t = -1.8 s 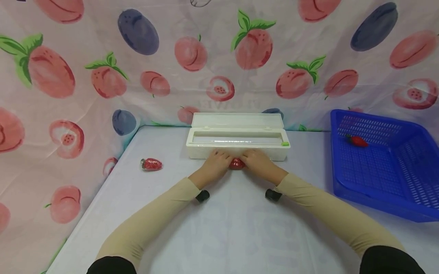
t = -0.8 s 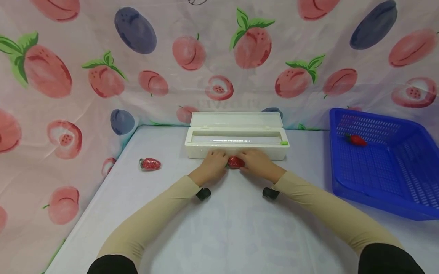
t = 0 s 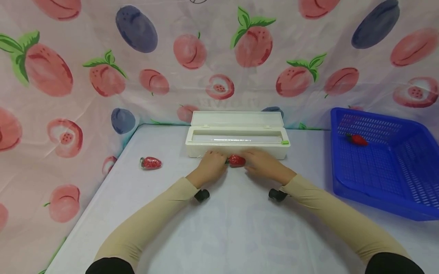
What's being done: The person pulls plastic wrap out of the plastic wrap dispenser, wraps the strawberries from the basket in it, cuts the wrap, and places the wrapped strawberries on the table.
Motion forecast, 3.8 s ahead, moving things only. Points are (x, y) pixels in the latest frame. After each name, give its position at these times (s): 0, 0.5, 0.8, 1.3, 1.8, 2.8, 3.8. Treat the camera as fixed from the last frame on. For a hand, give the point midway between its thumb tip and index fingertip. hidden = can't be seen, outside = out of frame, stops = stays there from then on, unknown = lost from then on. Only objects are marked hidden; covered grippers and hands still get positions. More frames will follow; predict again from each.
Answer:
green sliding cutter of the wrap dispenser: (285, 142) (285, 142) (285, 142) (285, 142) (285, 142) (282, 143) (265, 142)
left hand: (228, 162) (226, 160) (235, 155) (261, 147) (280, 142) (282, 141) (264, 142)
right hand: (242, 161) (266, 149) (275, 143) stops

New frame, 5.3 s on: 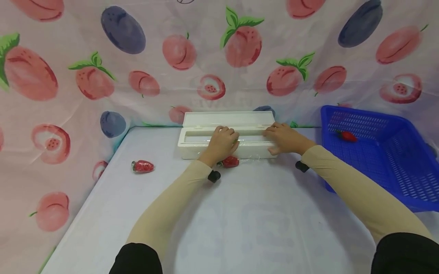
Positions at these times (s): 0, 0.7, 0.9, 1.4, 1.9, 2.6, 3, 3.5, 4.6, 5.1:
green sliding cutter of the wrap dispenser: (237, 142) (211, 142) (207, 142) (200, 142) (189, 143) (182, 142) stops
left hand: (238, 140) (213, 141) (210, 141) (203, 141) (192, 141) (186, 142) (187, 140) (224, 160) (229, 166) (229, 167)
right hand: (267, 142) (267, 142) (267, 142) (267, 142) (267, 142) (267, 142) (267, 142) (268, 142) (243, 169) (238, 170)

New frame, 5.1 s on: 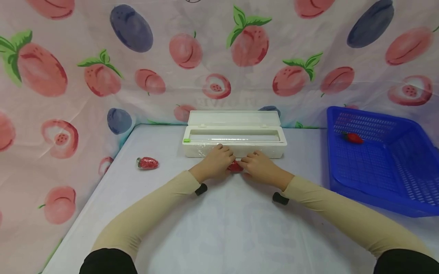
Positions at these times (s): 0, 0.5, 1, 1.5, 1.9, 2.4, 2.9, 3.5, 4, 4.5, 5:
red strawberry in loose plastic wrap: (235, 167) (235, 167) (235, 166) (237, 174) (235, 178) (235, 182) (235, 183) (236, 182) stops
left hand: (233, 166) (233, 167) (233, 167) (234, 175) (232, 180) (222, 179) (231, 181) (232, 182) (235, 178) stops
right hand: (242, 169) (242, 170) (242, 169) (242, 175) (242, 178) (245, 183) (244, 187) (242, 183) (241, 179) (241, 174) (243, 178)

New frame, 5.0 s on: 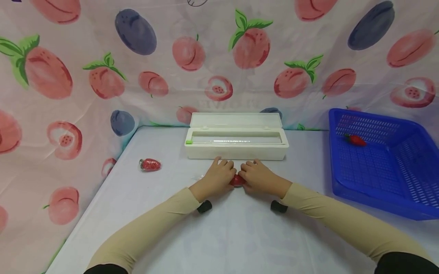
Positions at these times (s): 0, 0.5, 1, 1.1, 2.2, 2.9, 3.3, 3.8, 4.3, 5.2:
right hand: (245, 180) (242, 180) (241, 175) (241, 174) (243, 175) (249, 175) (255, 175) (246, 174) (250, 172) (243, 173)

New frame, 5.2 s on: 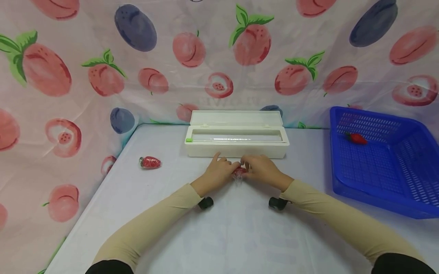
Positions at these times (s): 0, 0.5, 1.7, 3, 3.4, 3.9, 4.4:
left hand: (238, 171) (219, 173) (237, 170) (231, 170) (233, 169) (233, 169) (230, 163)

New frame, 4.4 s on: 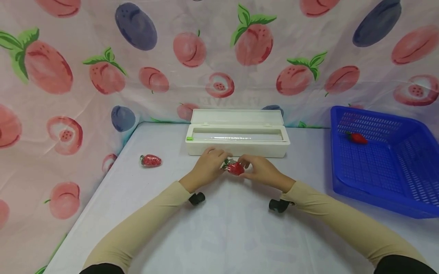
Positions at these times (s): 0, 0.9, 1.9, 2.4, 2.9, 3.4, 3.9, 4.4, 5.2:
red strawberry in loose plastic wrap: (235, 167) (226, 163) (186, 174) (169, 176) (151, 173) (140, 169) (141, 165) stops
plastic-wrapped red strawberry: (151, 161) (151, 161) (151, 161) (151, 161) (151, 161) (145, 155) (144, 151) stops
left hand: (230, 162) (225, 162) (187, 171) (169, 172) (151, 171) (139, 167) (139, 164) (144, 159) (178, 149)
right hand: (239, 170) (231, 167) (196, 176) (179, 176) (161, 173) (153, 169) (154, 163) (153, 160) (199, 149)

